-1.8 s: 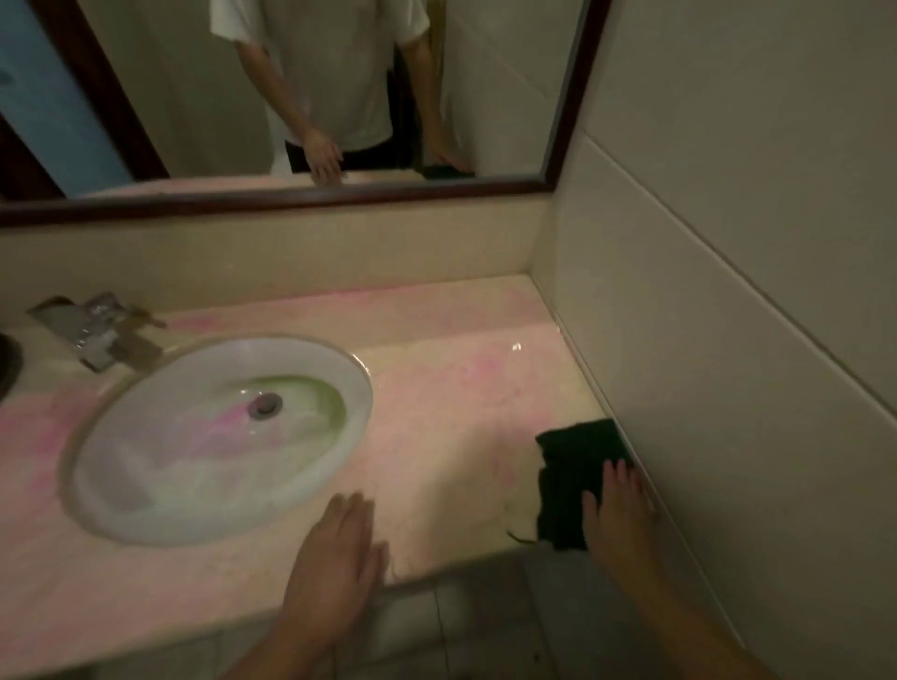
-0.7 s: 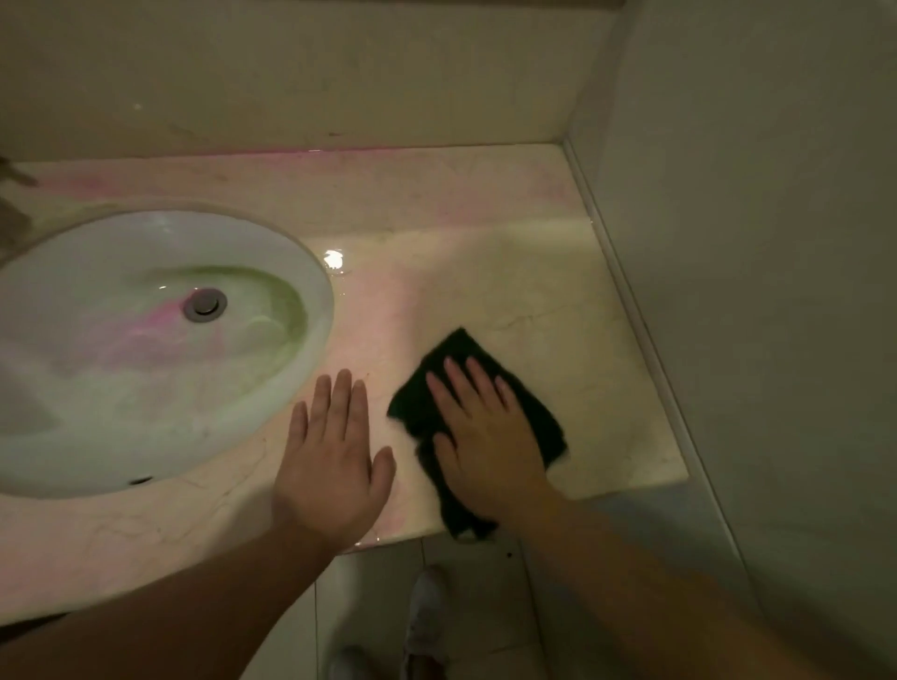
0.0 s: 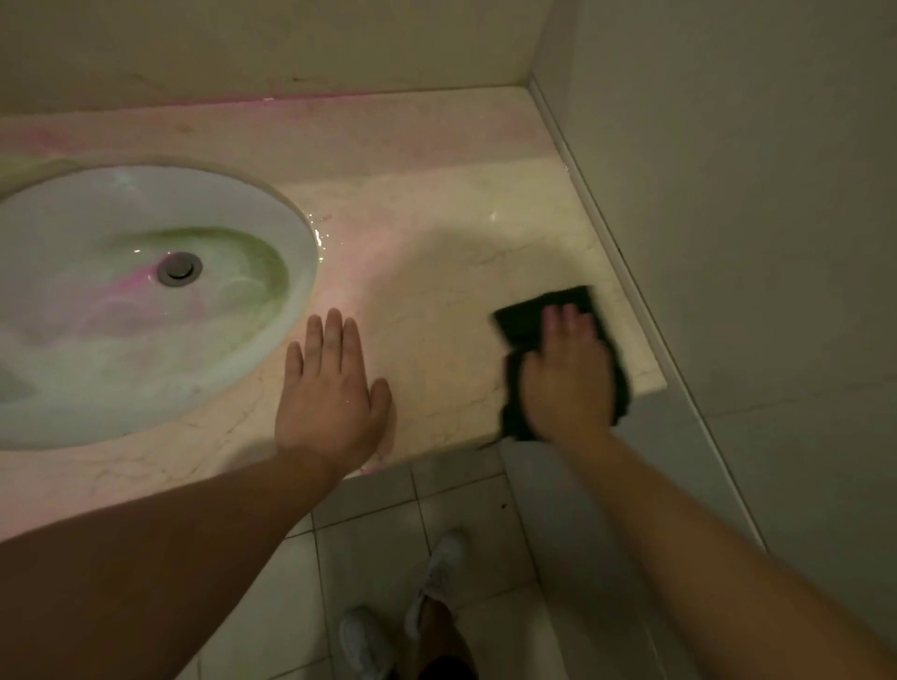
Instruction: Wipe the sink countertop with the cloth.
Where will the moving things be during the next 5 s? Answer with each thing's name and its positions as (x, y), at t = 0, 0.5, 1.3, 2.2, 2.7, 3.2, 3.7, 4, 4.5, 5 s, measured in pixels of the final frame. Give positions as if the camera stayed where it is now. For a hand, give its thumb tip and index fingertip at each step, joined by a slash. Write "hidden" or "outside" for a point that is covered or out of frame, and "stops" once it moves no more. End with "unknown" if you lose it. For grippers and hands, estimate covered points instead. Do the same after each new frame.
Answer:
dark green cloth: (561, 363) (523, 375) (509, 136) (468, 212) (448, 238) (370, 166) (383, 180) (303, 153) (408, 126) (445, 126)
left hand: (378, 373)/(343, 318) (377, 370)/(342, 317) (377, 188)/(333, 154) (368, 200)/(335, 163) (362, 172)/(333, 146) (406, 150)/(363, 119) (425, 165)/(380, 135) (330, 121)/(264, 104) (442, 109)/(382, 100) (473, 120)/(468, 93)
right hand: (536, 354)/(559, 313) (496, 383)/(518, 333) (489, 118)/(514, 91) (440, 213)/(436, 176) (419, 240)/(398, 206) (501, 207)/(514, 177) (485, 193)/(509, 159) (463, 159)/(494, 134) stops

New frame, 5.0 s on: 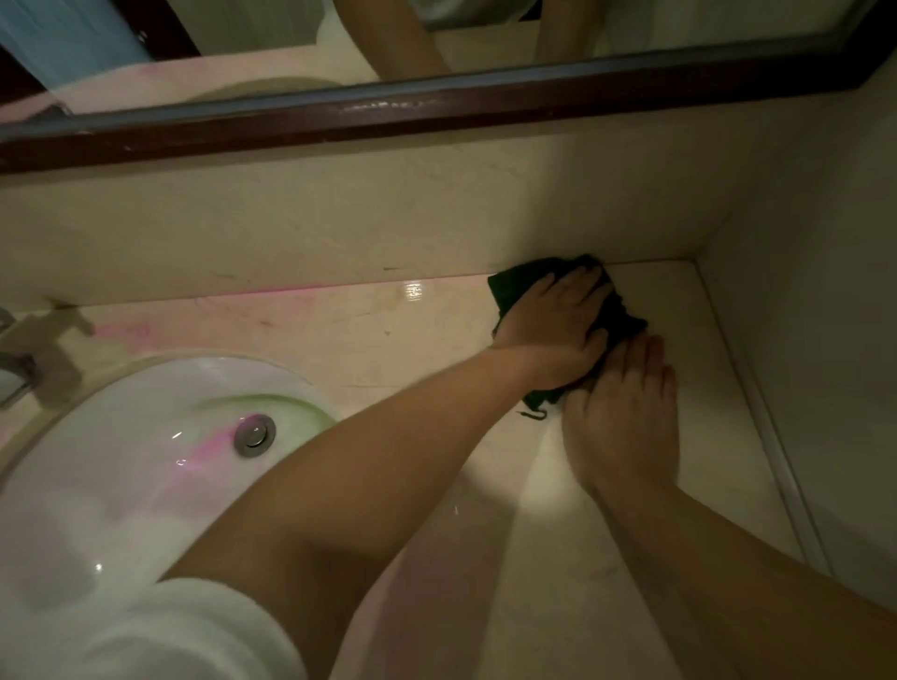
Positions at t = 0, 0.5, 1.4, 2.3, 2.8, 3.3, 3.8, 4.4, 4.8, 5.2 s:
dark green cloth: (563, 322) (381, 341) (418, 406) (481, 585) outside outside outside outside outside outside
left hand: (605, 327)/(602, 279) (413, 328)/(405, 287) (459, 401)/(418, 345) (535, 608)/(494, 507) outside outside outside outside outside outside
right hand: (583, 390)/(631, 343) (592, 387)/(634, 338) (590, 389)/(628, 341) (555, 670)/(574, 578) outside/(579, 593) outside/(578, 601) outside/(358, 666) outside/(346, 671) outside outside

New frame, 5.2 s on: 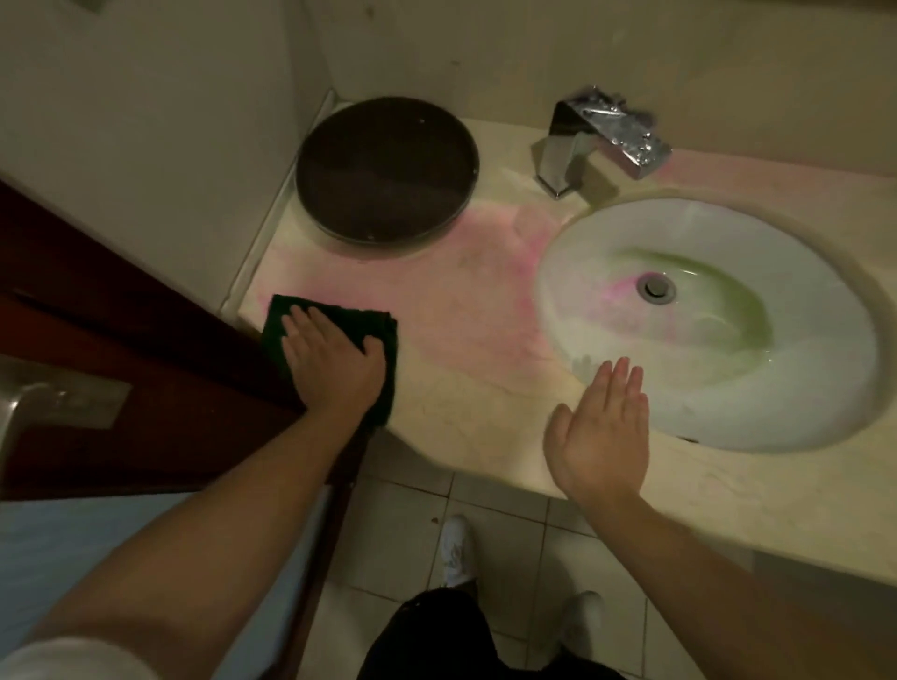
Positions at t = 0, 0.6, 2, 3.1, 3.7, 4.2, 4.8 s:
dark green cloth: (332, 358) (383, 366) (313, 289) (395, 314) (396, 306) (441, 294) (513, 262)
left hand: (366, 343)/(305, 314) (416, 362)/(374, 311) (350, 288)/(330, 236) (422, 278)/(393, 244) (347, 246)/(352, 226) (363, 241)/(365, 234) (359, 254)/(348, 228)
right hand: (569, 409)/(614, 368) (550, 404)/(567, 358) (449, 362)/(459, 312) (454, 363)/(463, 308) (350, 309)/(350, 269) (411, 287)/(413, 244) (496, 259)/(531, 225)

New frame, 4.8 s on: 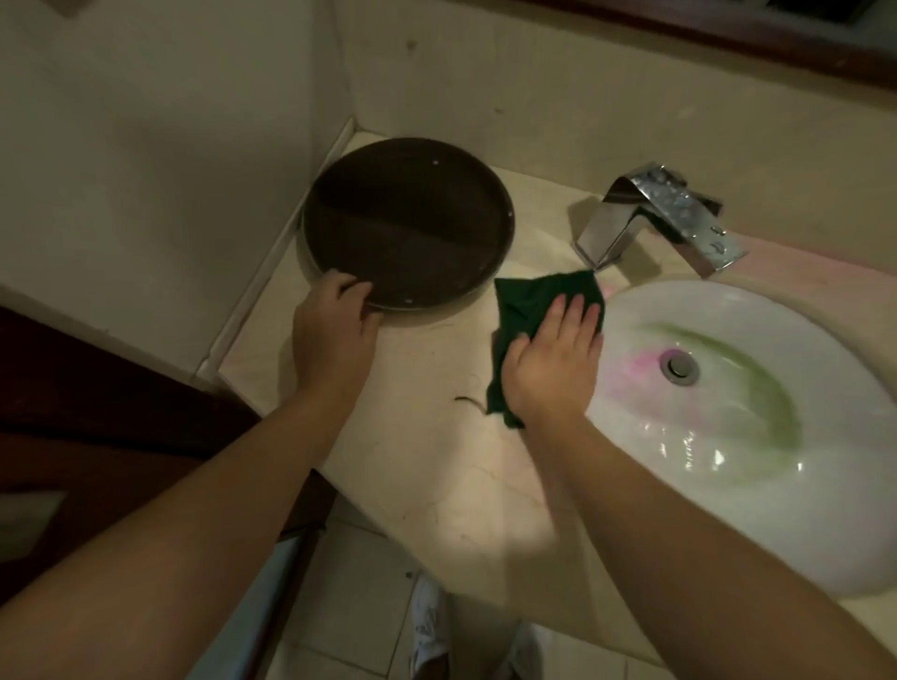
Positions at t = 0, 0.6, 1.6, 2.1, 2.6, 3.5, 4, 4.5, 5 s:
dark green cloth: (544, 341) (529, 317) (487, 418) (512, 471) (585, 490) (563, 310) (621, 284) (684, 251) (808, 295)
left hand: (370, 317)/(360, 285) (396, 383)/(356, 339) (396, 385)/(358, 339) (392, 380)/(357, 336) (402, 386)/(358, 339) (484, 367)/(470, 320) (542, 337)/(538, 296) (583, 292)/(568, 263) (679, 250)/(640, 228)
right hand: (527, 337)/(566, 301) (500, 307)/(521, 266) (453, 403)/(484, 353) (470, 460)/(511, 408) (560, 474)/(599, 430) (557, 308)/(581, 269) (636, 279)/(618, 278) (640, 267)/(654, 221) (791, 284)/(813, 260)

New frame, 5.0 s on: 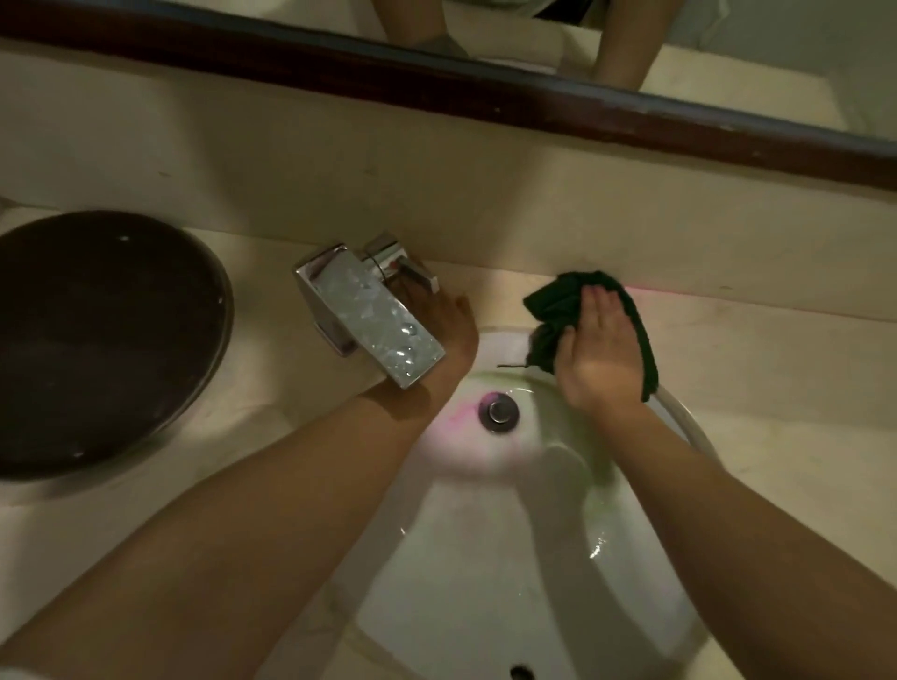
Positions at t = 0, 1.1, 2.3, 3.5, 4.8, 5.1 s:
dark green cloth: (590, 334) (681, 353) (598, 324) (702, 334) (849, 417) (873, 575)
left hand: (453, 302)/(412, 279) (530, 302)/(476, 264) (673, 346)/(664, 313) (778, 363)/(762, 317) (768, 407)/(721, 355) (780, 444)/(753, 385)
right hand: (570, 326)/(593, 291) (674, 335)/(693, 305) (706, 356)/(706, 328) (769, 376)/(790, 343) (847, 409)/(856, 379) (834, 563)/(855, 515)

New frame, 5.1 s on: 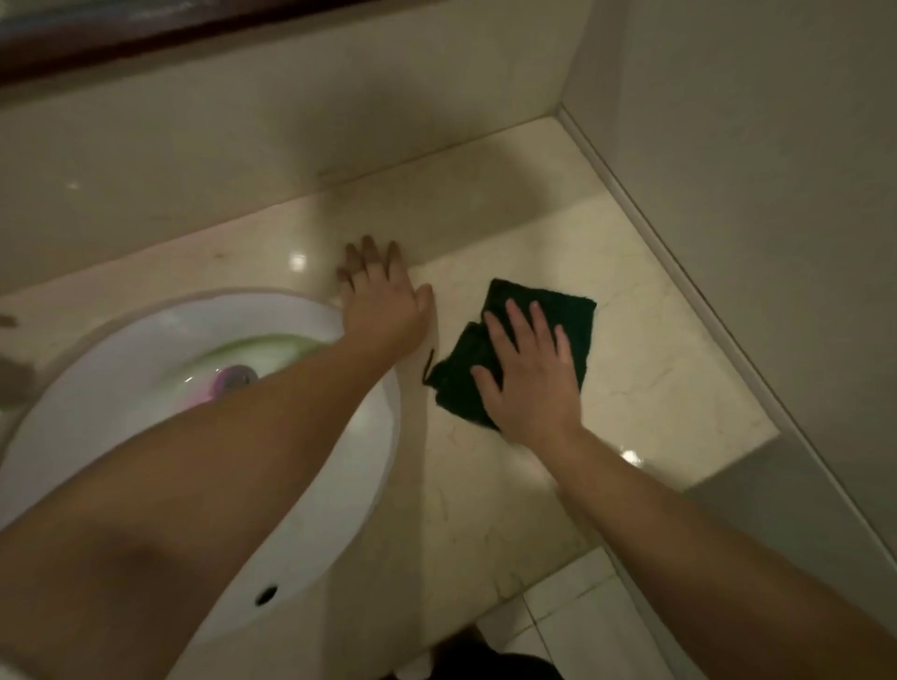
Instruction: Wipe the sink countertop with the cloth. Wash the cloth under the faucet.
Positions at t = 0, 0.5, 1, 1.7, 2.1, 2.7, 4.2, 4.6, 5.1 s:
dark green cloth: (514, 353) (373, 402) (29, 423) outside outside (10, 480) (29, 413) (68, 430) (24, 409)
left hand: (420, 287)/(385, 247) (298, 428)/(312, 413) outside outside outside outside outside outside outside
right hand: (478, 361)/(495, 312) (373, 350)/(369, 365) (190, 298)/(185, 335) outside outside outside (66, 375)/(54, 413) (27, 373)/(83, 402) (55, 367)/(29, 389)

